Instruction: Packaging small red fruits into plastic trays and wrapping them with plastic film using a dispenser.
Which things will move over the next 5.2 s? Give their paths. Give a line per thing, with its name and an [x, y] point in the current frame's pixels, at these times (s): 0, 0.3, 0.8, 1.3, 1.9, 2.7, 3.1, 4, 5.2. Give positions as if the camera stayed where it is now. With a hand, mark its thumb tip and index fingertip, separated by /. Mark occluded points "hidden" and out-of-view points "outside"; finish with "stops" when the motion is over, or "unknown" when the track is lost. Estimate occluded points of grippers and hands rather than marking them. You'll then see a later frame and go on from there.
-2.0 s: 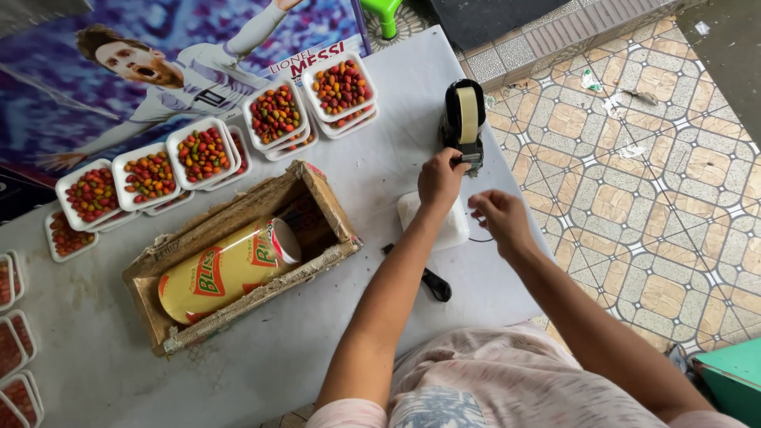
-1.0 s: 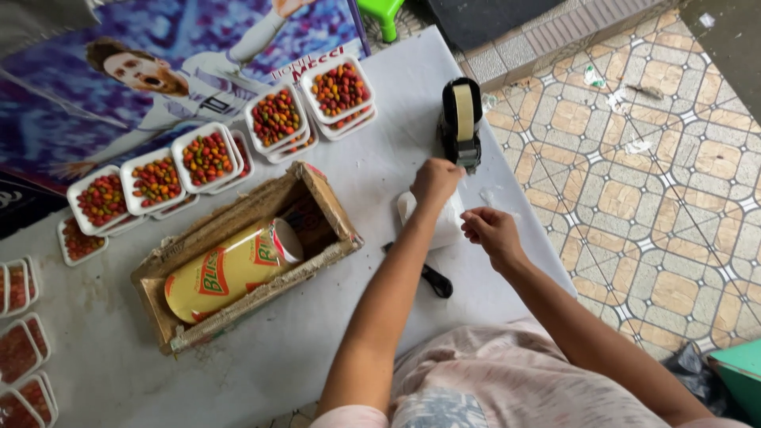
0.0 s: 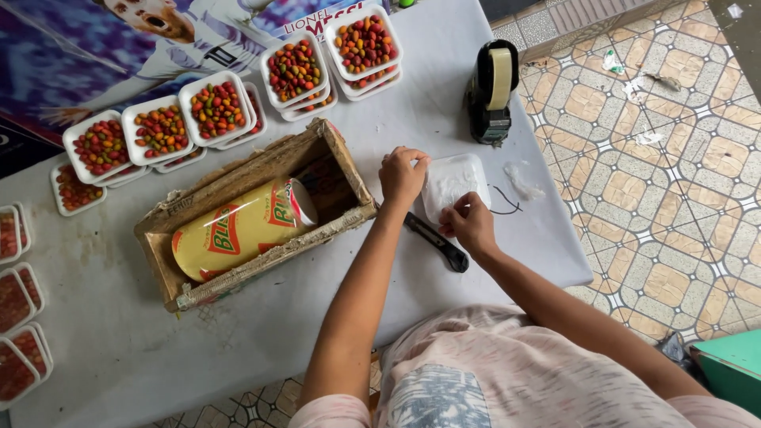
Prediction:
white foam tray of small red fruits wrapped in plastic film: [455, 188] [455, 188] [455, 188] [455, 188] [455, 184] [460, 187] [456, 184] [454, 171] [436, 162]
left hand: [426, 161]/[426, 161] [426, 163]/[430, 163] [427, 162]/[429, 159] [423, 156]/[424, 155] [426, 162]/[423, 144] [433, 162]/[427, 149] [422, 164]/[418, 153] [413, 163]/[406, 154] [484, 135]/[478, 122]
right hand: [446, 210]/[454, 207] [444, 209]/[452, 208] [445, 219]/[453, 215] [451, 218]/[455, 214] [429, 164]/[432, 153] [435, 159]/[446, 160] [442, 205]/[452, 154] [488, 191]/[498, 180] [492, 108]/[493, 112]

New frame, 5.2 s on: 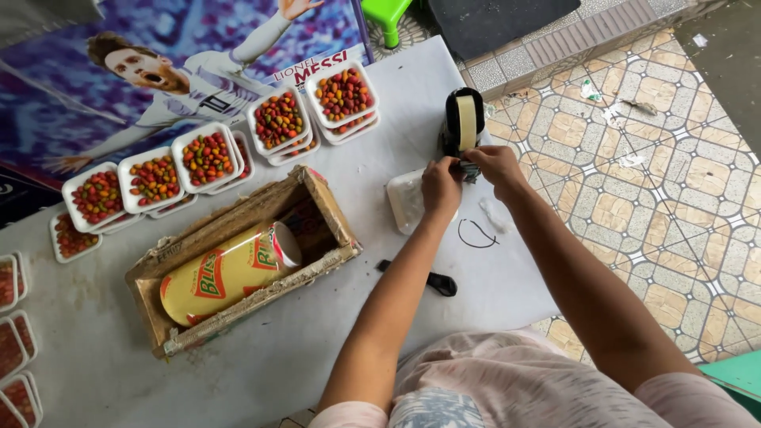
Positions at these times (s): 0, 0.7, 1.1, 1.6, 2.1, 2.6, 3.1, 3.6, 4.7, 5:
left hand: [463, 173]/[457, 162] [449, 175]/[454, 160] [433, 228]/[436, 219] [418, 218]/[431, 218] [423, 220]/[430, 221] [435, 217]/[433, 215] [432, 209]/[430, 208] [425, 204]/[427, 194] [436, 217]/[422, 174] [436, 217]/[420, 174]
right hand: [467, 150]/[470, 152] [466, 178]/[463, 180] [463, 193]/[460, 197] [448, 228]/[442, 221] [444, 221]/[441, 216] [444, 212]/[445, 204] [445, 215]/[442, 215] [440, 213]/[439, 211] [441, 202]/[440, 193] [442, 201]/[438, 187]

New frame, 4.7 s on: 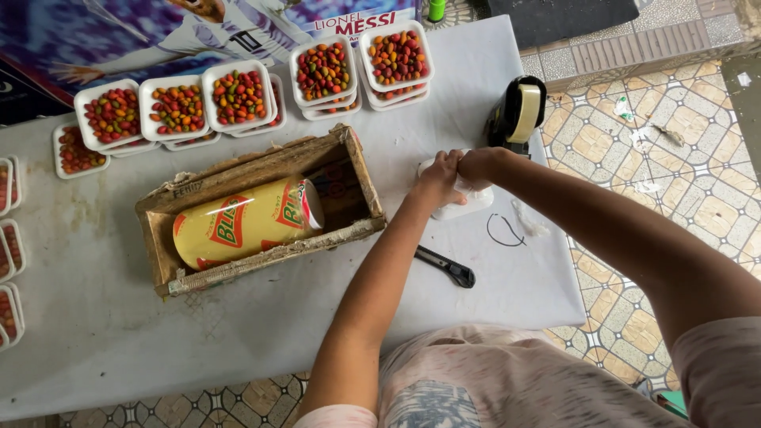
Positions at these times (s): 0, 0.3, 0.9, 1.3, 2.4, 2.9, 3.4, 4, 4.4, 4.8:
white foam tray of small red fruits wrapped in plastic film: [455, 187] [456, 187] [457, 187] [453, 186] [455, 182] [471, 178] [471, 184] [441, 172] stops
left hand: [465, 206]/[461, 160] [465, 207]/[457, 159] [463, 205]/[457, 158] [463, 205]/[458, 161] [434, 181]/[417, 177] [460, 206]/[443, 196] [443, 187]/[439, 176] [437, 185]/[416, 188] [489, 193]/[473, 170] [515, 163]/[507, 155]
right hand: [472, 192]/[471, 183] [473, 191]/[472, 177] [470, 140]/[467, 142] [466, 232]/[468, 192] [487, 196]/[489, 190] [502, 174]/[488, 159] [494, 133]/[477, 137] [528, 138]/[527, 142] [515, 142]/[513, 146] [523, 138]/[519, 140]

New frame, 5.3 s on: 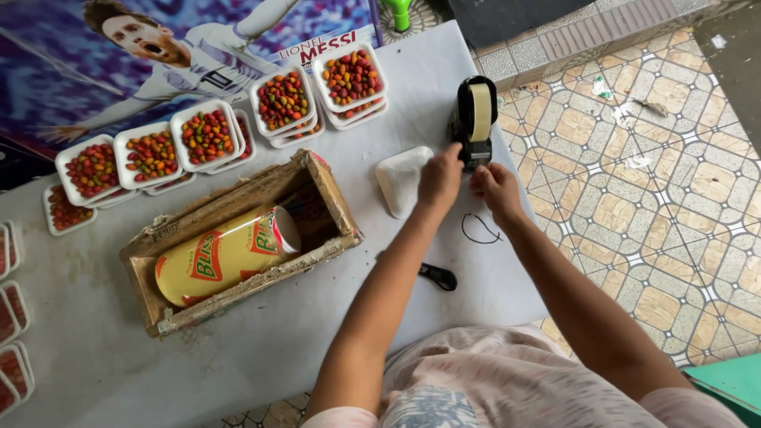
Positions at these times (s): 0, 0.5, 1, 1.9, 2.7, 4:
left hand: [459, 162]/[459, 146] [424, 196]/[422, 185] [407, 193]/[376, 171] [417, 200]/[375, 176] [418, 198]/[378, 176] [417, 194]/[371, 173]
right hand: [479, 166]/[474, 174] [474, 167]/[471, 174] [436, 194]/[444, 193] [424, 193]/[429, 180] [420, 164]/[423, 165] [418, 170]/[426, 145]

